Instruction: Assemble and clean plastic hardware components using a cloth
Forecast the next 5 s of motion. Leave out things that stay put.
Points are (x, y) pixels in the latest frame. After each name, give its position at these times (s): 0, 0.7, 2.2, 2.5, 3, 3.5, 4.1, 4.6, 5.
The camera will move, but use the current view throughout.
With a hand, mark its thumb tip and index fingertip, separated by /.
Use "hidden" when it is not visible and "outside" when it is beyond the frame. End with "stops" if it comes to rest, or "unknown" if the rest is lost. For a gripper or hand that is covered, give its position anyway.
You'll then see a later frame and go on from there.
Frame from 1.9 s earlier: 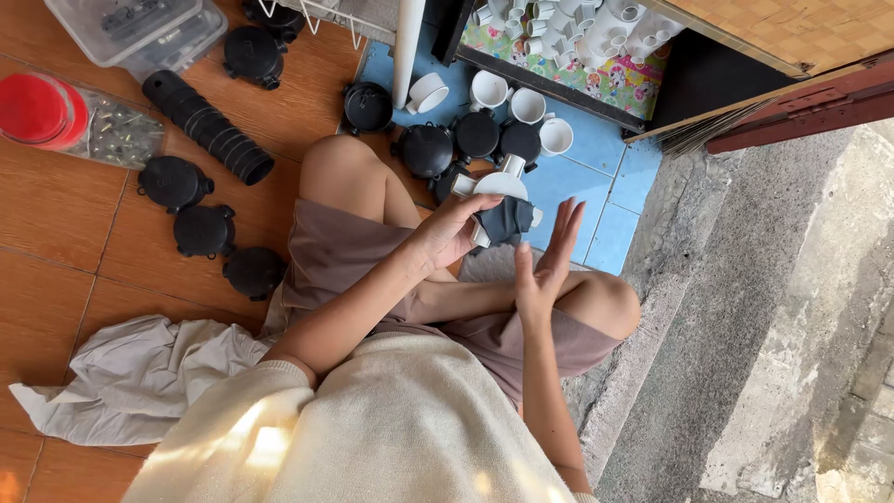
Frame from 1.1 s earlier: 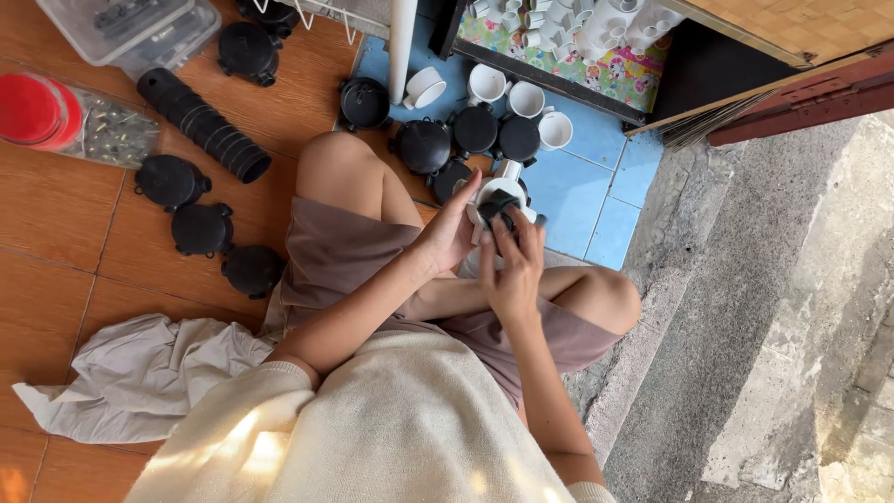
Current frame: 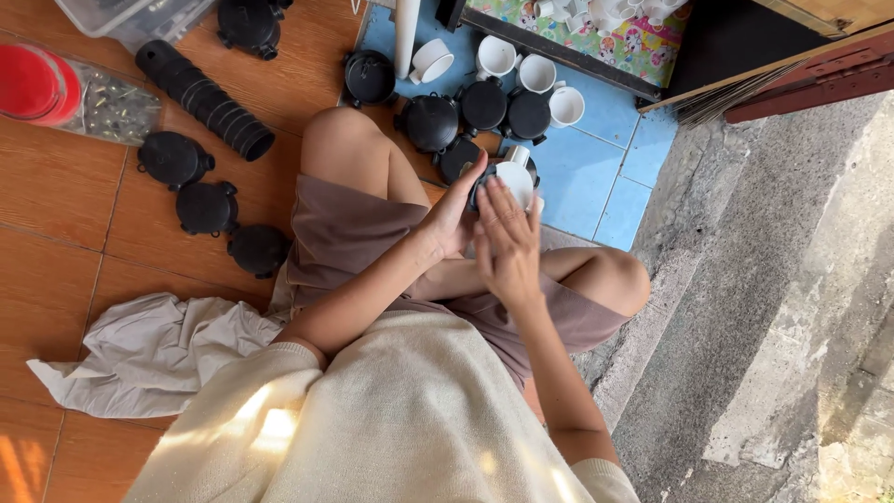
small dark gray cloth: (483, 190) (493, 187) (501, 182) (499, 184) (529, 172) (487, 194) (505, 186) (483, 203) (486, 202)
left hand: (481, 149)/(507, 179) (485, 154)/(506, 170) (482, 148)/(512, 170) (485, 152)/(509, 168) (499, 152)/(519, 161) (485, 155)/(513, 183) (498, 160)/(516, 177) stops
right hand: (484, 224)/(479, 188) (483, 216)/(503, 169) (473, 240)/(497, 184) (473, 247)/(498, 183) (497, 229)/(513, 178) (472, 242)/(480, 192) (479, 222)/(515, 170) (459, 245)/(490, 186) (458, 240)/(493, 184)

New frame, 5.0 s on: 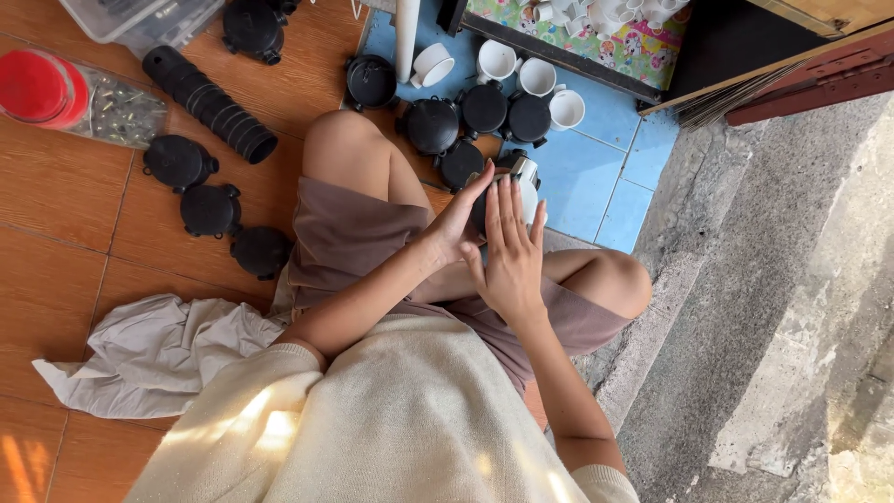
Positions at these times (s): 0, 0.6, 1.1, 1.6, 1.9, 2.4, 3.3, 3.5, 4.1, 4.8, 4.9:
white four-way plastic junction box: (514, 198) (503, 191) (509, 190) (498, 188) (502, 193) (507, 193) (507, 211) (506, 213) (512, 197) (508, 198) (508, 205)
small dark gray cloth: (485, 203) (494, 201) (488, 189) (489, 204) (494, 210) (507, 209) (526, 197) (530, 195) (498, 217) (515, 207) (523, 197)
left hand: (493, 156)/(519, 180) (485, 159)/(506, 177) (489, 153)/(508, 174) (473, 149)/(499, 167) (488, 157)/(511, 176) (492, 146)/(519, 169) (501, 170)/(515, 181) (503, 170)/(513, 173) (490, 160)/(513, 164) (488, 154)/(518, 170) (492, 165)/(520, 177)
right hand: (458, 240)/(492, 185) (477, 221)/(505, 170) (454, 229)/(488, 179) (456, 245)/(489, 192) (479, 210)/(503, 163) (499, 209)/(501, 204) (534, 187)/(526, 184) (526, 191)/(523, 190) (498, 215)/(500, 216) (515, 203)/(519, 206) (526, 184)/(529, 188)

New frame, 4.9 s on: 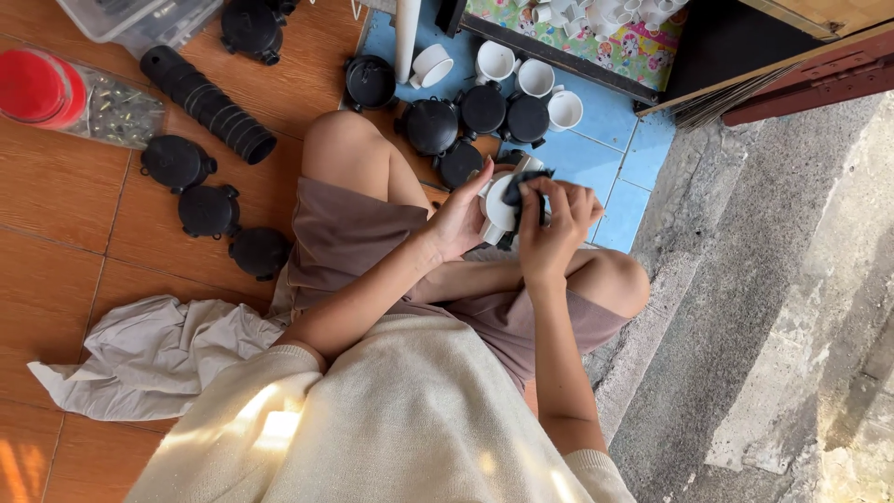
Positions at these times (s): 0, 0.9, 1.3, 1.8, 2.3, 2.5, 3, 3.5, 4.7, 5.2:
small dark gray cloth: (522, 193) (498, 216) (499, 199) (501, 199) (526, 194) (486, 211) (485, 208) (489, 204) (506, 209) (515, 201)
left hand: (491, 161)/(519, 174) (483, 148)/(511, 158) (491, 157)/(493, 161) (486, 156)/(515, 171) (494, 156)/(523, 174) (479, 148)/(505, 160) (484, 150)/(509, 166) (485, 158)/(508, 164) stops
right hand: (525, 180)/(528, 184) (496, 213)/(501, 214) (495, 192)/(500, 196) (492, 189)/(497, 192) (523, 171)/(524, 176) (481, 203)/(487, 205) (483, 203)/(487, 206) (486, 193)/(494, 198) (508, 198)/(512, 202) (517, 193)/(520, 196)

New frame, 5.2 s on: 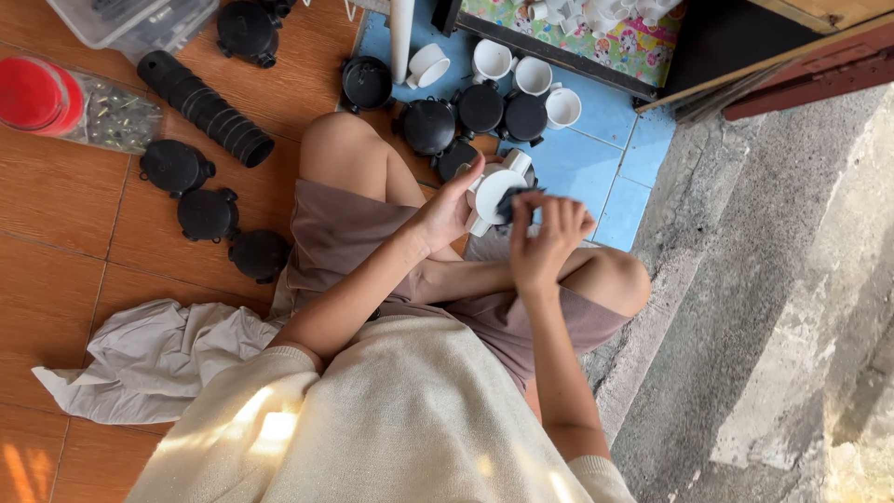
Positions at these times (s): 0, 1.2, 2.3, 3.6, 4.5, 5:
white four-way plastic junction box: (499, 196) (506, 206) (500, 197) (505, 212) stops
small dark gray cloth: (515, 204) (512, 196) (491, 217) (518, 197) stops
left hand: (483, 150)/(504, 164) (497, 166)/(517, 180) (487, 155)/(477, 163) (507, 168)/(504, 174) (504, 170)/(511, 174) (505, 168)/(504, 168)
right hand: (517, 195)/(520, 198) (509, 183)/(512, 189) (490, 204)/(494, 207) (514, 186)/(517, 190) (527, 181)/(527, 185) (527, 177)/(527, 184)

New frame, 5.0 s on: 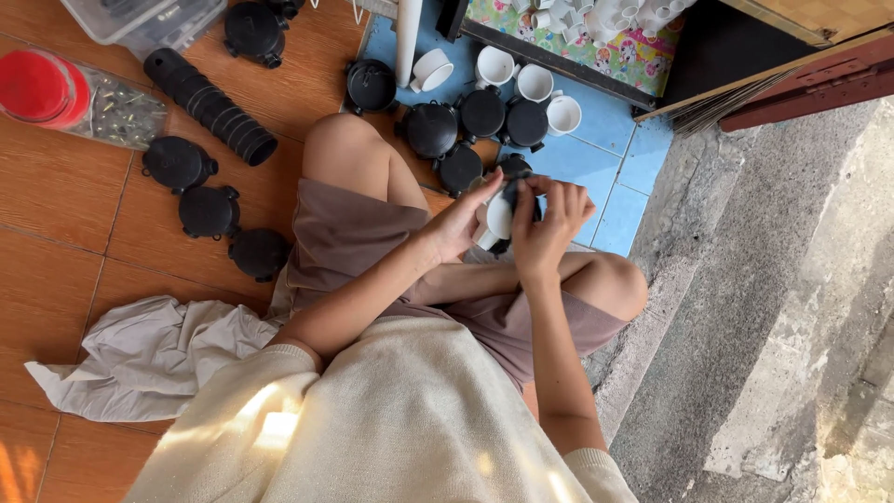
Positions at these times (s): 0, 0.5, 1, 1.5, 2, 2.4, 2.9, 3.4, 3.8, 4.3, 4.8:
white four-way plastic junction box: (504, 212) (505, 216) (503, 214) (500, 215) (501, 212) (497, 186) (491, 175) (485, 164) (501, 178) (501, 201) (503, 198)
small dark gray cloth: (521, 198) (520, 201) (518, 197) (514, 197) (515, 195) (543, 198) (551, 178) (535, 193) (504, 182) (524, 190) (470, 245)
left hand: (505, 169)/(503, 169) (506, 173)/(511, 182) (502, 173)/(508, 183) (503, 171)/(512, 187) (503, 163)/(517, 187) (487, 140)/(508, 162) (492, 163)/(494, 171) (487, 155)/(488, 160) (491, 165)/(492, 151) (497, 170)/(505, 171) (503, 166)/(507, 171)
right hand: (526, 178)/(526, 184) (520, 184)/(522, 186) (520, 180)/(521, 184) (515, 181)/(516, 185) (518, 180)/(519, 184) (554, 197)/(555, 202) (538, 198)/(539, 191) (551, 200)/(550, 193) (502, 187)/(501, 183) (518, 175)/(514, 170) (545, 193)/(537, 172)

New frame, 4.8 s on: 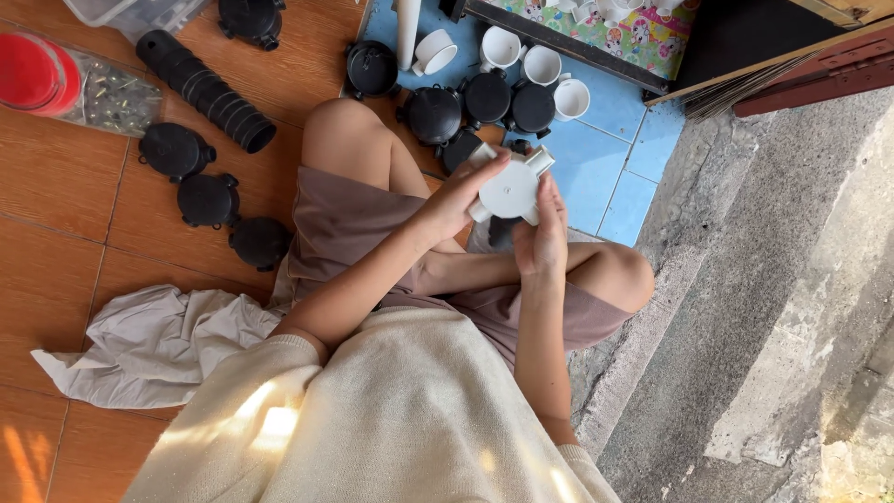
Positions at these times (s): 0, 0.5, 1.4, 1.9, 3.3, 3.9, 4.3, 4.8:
white four-way plastic junction box: (507, 187) (486, 173) (482, 183) (490, 182) (479, 186) (478, 195) (483, 188) (484, 206)
small dark gray cloth: (501, 231) (501, 231) (501, 231) (501, 231) (488, 188) (472, 193) (469, 212) (496, 220)
left hand: (508, 155)/(512, 159) (477, 119)/(514, 126) (479, 143)/(498, 158) (476, 147)/(495, 164) (495, 131)/(499, 161) (494, 144)/(500, 169) (493, 138)/(508, 166) (499, 144)/(502, 169)
right hand: (550, 182)/(542, 160) (479, 209)/(482, 170) (503, 185)/(500, 144) (522, 173)/(555, 151) (467, 228)/(470, 187) (472, 211)/(473, 176) (489, 212)/(477, 196) (521, 177)/(511, 177)

